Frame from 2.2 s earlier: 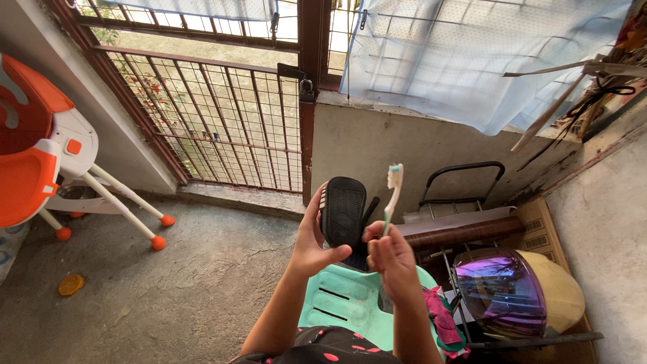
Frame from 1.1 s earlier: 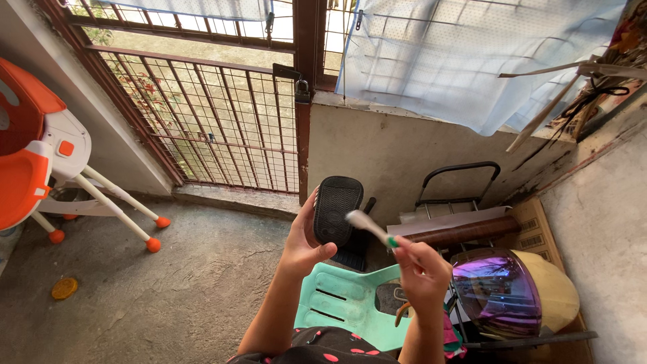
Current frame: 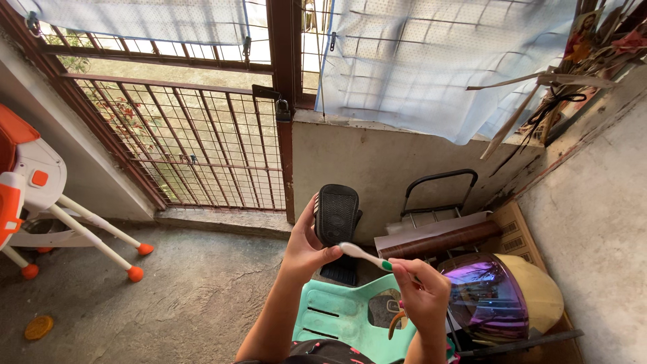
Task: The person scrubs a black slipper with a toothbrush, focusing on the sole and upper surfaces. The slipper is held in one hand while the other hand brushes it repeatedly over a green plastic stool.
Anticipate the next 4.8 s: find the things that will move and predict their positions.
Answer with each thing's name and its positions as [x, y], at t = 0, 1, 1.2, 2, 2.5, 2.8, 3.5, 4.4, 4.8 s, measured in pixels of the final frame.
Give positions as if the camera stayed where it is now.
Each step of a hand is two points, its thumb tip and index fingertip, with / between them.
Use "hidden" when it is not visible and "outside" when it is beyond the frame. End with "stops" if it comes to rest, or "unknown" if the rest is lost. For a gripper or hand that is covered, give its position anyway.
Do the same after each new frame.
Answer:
black slipper with white stripes: [336, 217] [327, 216] [327, 214] [323, 216] [326, 217] [326, 218] [331, 232] [330, 236] [333, 244]
white and green toothbrush: [377, 261] [386, 228] [373, 250] [379, 239] [363, 248] [369, 251] [377, 226] [357, 239] [372, 216]
left hand: [339, 249]/[325, 193] [327, 247]/[317, 193] [327, 244]/[317, 193] [324, 244]/[314, 191] [327, 251]/[315, 191] [326, 251]/[315, 193] [327, 272]/[322, 201] [336, 273]/[318, 200] [338, 294]/[328, 207]
right hand: [396, 265]/[395, 259] [401, 241]/[402, 237] [390, 257]/[389, 251] [394, 245]/[392, 240] [379, 251]/[380, 245] [386, 254]/[385, 248] [395, 239]/[398, 233] [375, 242]/[377, 236] [386, 224]/[390, 220]

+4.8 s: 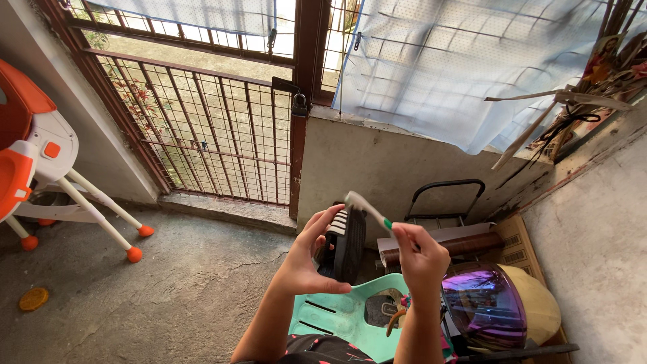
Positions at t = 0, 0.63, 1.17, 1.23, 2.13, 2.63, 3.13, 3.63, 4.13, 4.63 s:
black slipper with white stripes: [344, 243] [347, 246] [351, 243] [352, 241] [349, 237] [348, 232] [342, 226] [337, 224] [327, 212] [313, 206]
white and green toothbrush: [381, 218] [379, 223] [388, 217] [391, 214] [391, 216] [378, 224] [373, 226] [372, 228] [359, 239] [367, 227]
left hand: [346, 292]/[341, 206] [355, 292]/[344, 206] [356, 296]/[349, 206] [356, 294]/[347, 205] [355, 284]/[342, 206] [356, 281]/[334, 198] [352, 275]/[323, 194] [350, 273]/[319, 193] [348, 254]/[301, 186] [336, 242]/[287, 185]
right hand: [395, 228]/[399, 224] [395, 228]/[396, 225] [405, 228]/[406, 224] [408, 226]/[409, 223] [407, 228]/[408, 228] [394, 237]/[393, 229] [390, 243]/[388, 231] [388, 245]/[387, 234] [375, 251]/[374, 240] [385, 245]/[385, 235]

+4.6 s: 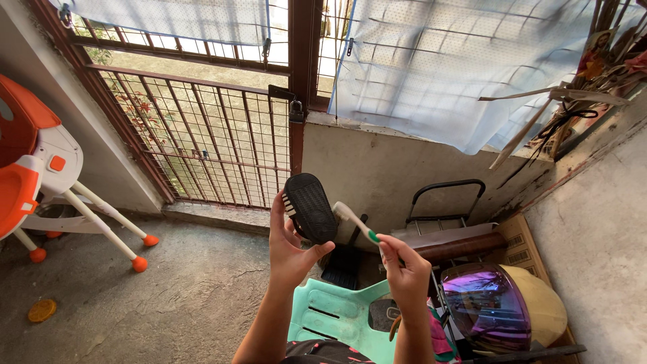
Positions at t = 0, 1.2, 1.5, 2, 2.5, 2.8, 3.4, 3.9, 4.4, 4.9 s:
white and green toothbrush: [365, 230] [365, 251] [376, 243] [377, 232] [356, 246] [370, 236] [378, 229] stops
left hand: [333, 245]/[285, 190] [330, 246]/[290, 192] [330, 243]/[288, 192] [329, 242]/[281, 193] [327, 247]/[283, 191] [329, 242]/[286, 191] [333, 243]/[288, 194] [340, 246]/[297, 193] [342, 250]/[297, 195] [341, 248]/[291, 195]
right hand: [383, 246]/[383, 237] [382, 260]/[381, 249] [392, 254]/[393, 242] [393, 246]/[394, 235] [375, 257]/[373, 245] [387, 251]/[388, 240] [396, 245]/[399, 240] [389, 249]/[390, 242] [386, 252]/[385, 243] [390, 248]/[390, 239]

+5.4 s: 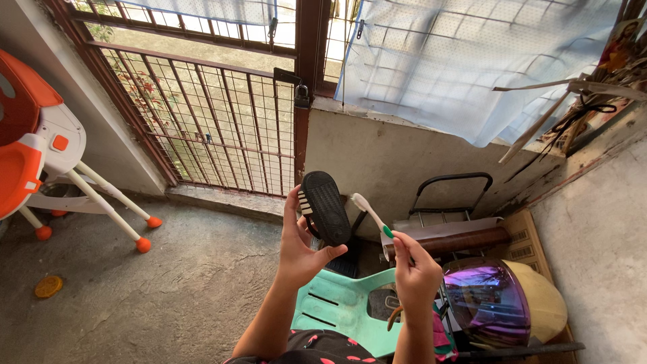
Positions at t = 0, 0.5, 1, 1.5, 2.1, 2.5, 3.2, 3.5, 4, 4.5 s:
black slipper with white stripes: [325, 209] [335, 216] [340, 216] [342, 218] [342, 221] [342, 220] [348, 224] stops
white and green toothbrush: [381, 224] [385, 224] [376, 237] [382, 233] [387, 218] [377, 239] [389, 222] [386, 215] stops
left hand: [348, 249]/[304, 185] [353, 257]/[314, 188] [356, 255]/[319, 185] [359, 257]/[324, 187] [358, 261]/[325, 189] [357, 258]/[321, 189] [360, 265]/[332, 197] [360, 264]/[331, 197] [360, 261]/[332, 195] [358, 258]/[334, 195]
right hand: [396, 241]/[397, 233] [400, 241]/[402, 233] [392, 251]/[390, 241] [397, 249]/[397, 239] [402, 239]/[405, 230] [394, 251]/[395, 240] [403, 239]/[405, 229] [399, 236]/[401, 226] [401, 233]/[402, 224] [400, 230]/[400, 220]

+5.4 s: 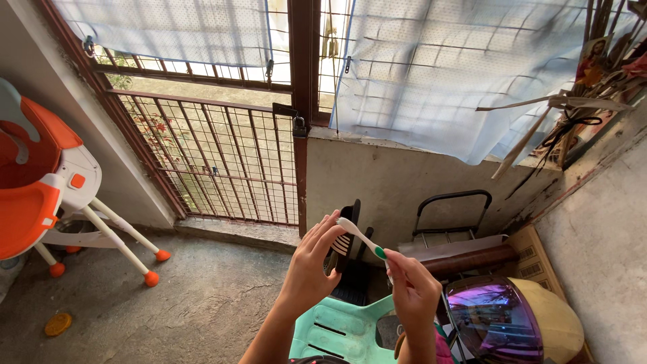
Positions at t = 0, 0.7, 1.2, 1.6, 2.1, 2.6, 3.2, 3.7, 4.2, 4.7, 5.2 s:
black slipper with white stripes: [343, 241] [352, 246] [346, 242] [316, 236] [292, 233] [310, 229] [314, 228] [323, 228] [324, 227] [326, 222] [320, 220]
white and green toothbrush: [371, 245] [388, 235] [375, 254] [397, 238] [352, 264] [380, 235] [369, 250] [385, 245] [364, 247] [373, 243] [352, 272]
left hand: [340, 266]/[344, 227] [342, 275]/[357, 240] [351, 270]/[337, 234] [338, 270]/[297, 223] [290, 262]/[272, 213] [285, 251]/[305, 210] [293, 253]/[306, 206] [300, 245]/[314, 205] [309, 249]/[312, 205] [320, 247]/[314, 199] [320, 248]/[302, 197]
right hand: [390, 260]/[390, 249] [399, 252]/[396, 242] [387, 266]/[384, 256] [407, 262]/[406, 248] [370, 271]/[370, 259] [391, 256]/[392, 240] [385, 269]/[385, 254] [394, 264]/[397, 250] [377, 264]/[378, 249] [382, 259]/[386, 245] [364, 280]/[369, 269]

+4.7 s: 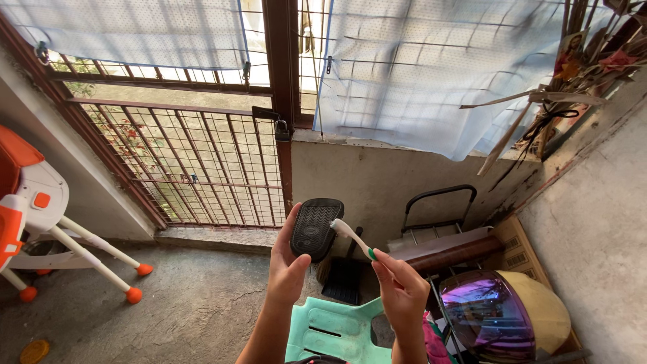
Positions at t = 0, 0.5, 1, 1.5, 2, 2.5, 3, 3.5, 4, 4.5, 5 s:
black slipper with white stripes: [315, 230] [308, 228] [289, 232] [281, 238] [288, 240] [293, 242] [296, 247] [294, 247] [304, 257] [315, 267] [309, 255]
white and green toothbrush: [364, 248] [345, 280] [339, 246] [323, 274] [326, 262] [326, 260] [321, 274] [324, 288] [328, 253] [346, 228] [325, 272]
left hand: [311, 257]/[301, 206] [311, 259]/[288, 205] [296, 265]/[268, 208] [283, 271]/[261, 214] [294, 279]/[272, 213] [298, 280]/[275, 212] [300, 287]/[279, 217] [303, 292]/[276, 217] [305, 298]/[289, 220] [311, 313]/[304, 232] [312, 301]/[295, 224]
right hand: [373, 263]/[377, 249] [357, 288]/[361, 277] [350, 259]/[353, 244] [335, 283]/[339, 271] [338, 271]/[340, 259] [338, 269]/[339, 255] [333, 280]/[336, 267] [335, 290]/[337, 278] [342, 261]/[345, 250] [356, 241]/[363, 230] [337, 280]/[340, 267]

